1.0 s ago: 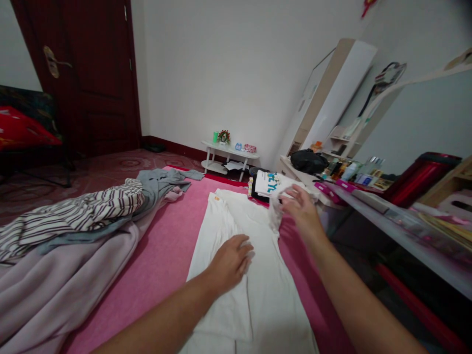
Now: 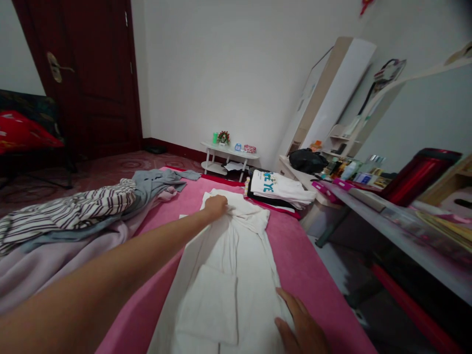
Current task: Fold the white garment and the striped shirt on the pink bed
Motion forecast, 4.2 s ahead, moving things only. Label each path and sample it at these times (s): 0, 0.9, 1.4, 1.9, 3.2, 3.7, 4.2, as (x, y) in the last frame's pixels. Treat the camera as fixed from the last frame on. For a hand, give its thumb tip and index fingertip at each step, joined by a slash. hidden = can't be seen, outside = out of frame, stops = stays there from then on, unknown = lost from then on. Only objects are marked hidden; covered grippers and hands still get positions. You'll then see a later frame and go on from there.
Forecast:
white long-sleeved top: (229, 270) (217, 260) (219, 250) (217, 255) (212, 284) (216, 278) (209, 272)
left hand: (227, 208)/(227, 207) (200, 203)/(205, 199) (211, 212)/(211, 207) (204, 202)/(204, 206) (221, 233)/(232, 229) (218, 222)/(228, 219) (212, 219)/(219, 220)
right hand: (283, 315)/(276, 291) (252, 246)/(248, 242) (244, 207)/(247, 198) (234, 203)/(235, 198) outside/(238, 352) unknown

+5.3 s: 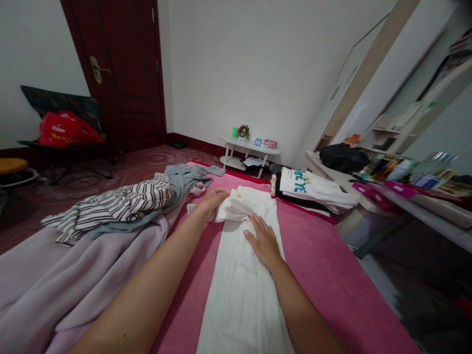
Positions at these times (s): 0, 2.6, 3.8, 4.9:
white long-sleeved top: (243, 267) (252, 252) (250, 312) (256, 301)
left hand: (232, 195)/(229, 195) (246, 223)/(247, 218) (239, 264)/(259, 268) (259, 256)/(252, 257)

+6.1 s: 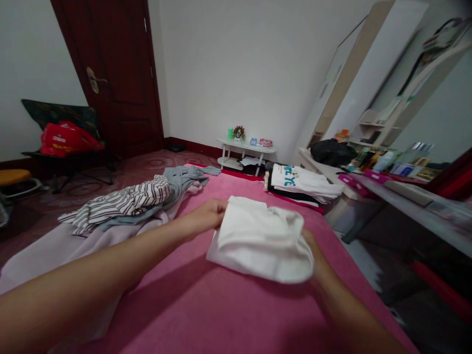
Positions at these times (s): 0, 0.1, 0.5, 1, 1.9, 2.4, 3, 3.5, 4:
white long-sleeved top: (260, 239) (251, 232) (247, 234) (245, 231) (237, 232) (233, 221) (267, 251) (257, 225) hidden
left hand: (236, 223)/(238, 224) (233, 207)/(234, 203) (229, 217)/(227, 210) (226, 214)/(230, 211) (218, 207)/(221, 205) (212, 206)/(215, 201) (207, 199)/(208, 198) (212, 205)/(214, 200) (215, 206)/(219, 202)

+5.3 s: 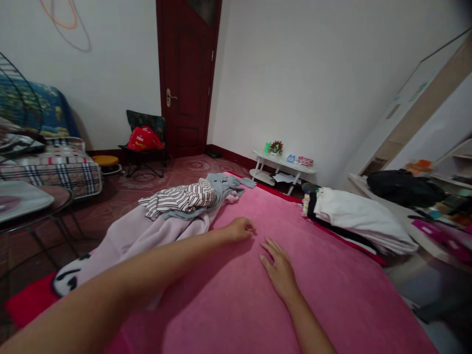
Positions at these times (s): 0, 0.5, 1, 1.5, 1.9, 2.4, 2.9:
striped shirt: (181, 199) (189, 194) (269, 178) (294, 261) stops
left hand: (251, 232)/(256, 232) (189, 201)/(189, 193) (293, 213)/(298, 195) (289, 270)/(291, 249) (284, 262)/(288, 248) (277, 252)/(281, 243) (276, 252)/(281, 244)
right hand: (264, 254)/(261, 243) (265, 256)/(262, 245) (331, 254)/(317, 243) (332, 257)/(330, 254) (327, 257)/(326, 254) stops

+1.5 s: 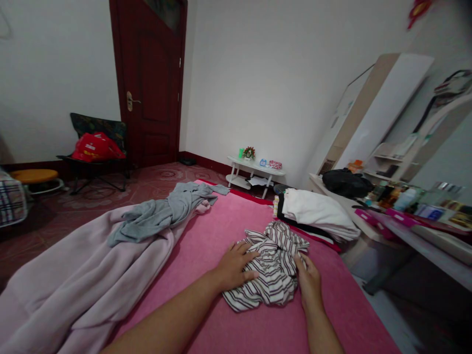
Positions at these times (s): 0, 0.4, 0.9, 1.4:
left hand: (259, 279)/(261, 254) (255, 271)/(259, 254) (248, 261)/(252, 250) (247, 261)/(252, 251)

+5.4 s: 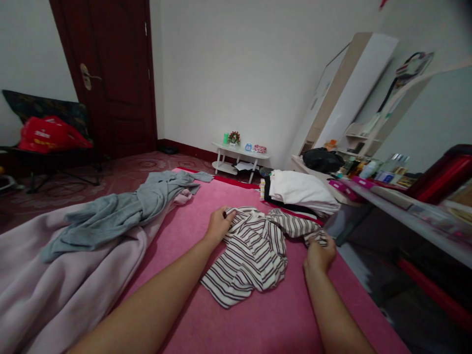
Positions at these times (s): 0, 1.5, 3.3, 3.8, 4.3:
striped shirt: (252, 252) (221, 281) (252, 232) (247, 242) (248, 244)
left hand: (234, 213)/(233, 217) (242, 195)/(241, 197) unknown
right hand: (309, 234)/(321, 229) (251, 242)/(262, 203) (418, 211)/(417, 197) (280, 238)/(279, 243) (257, 259)/(259, 258)

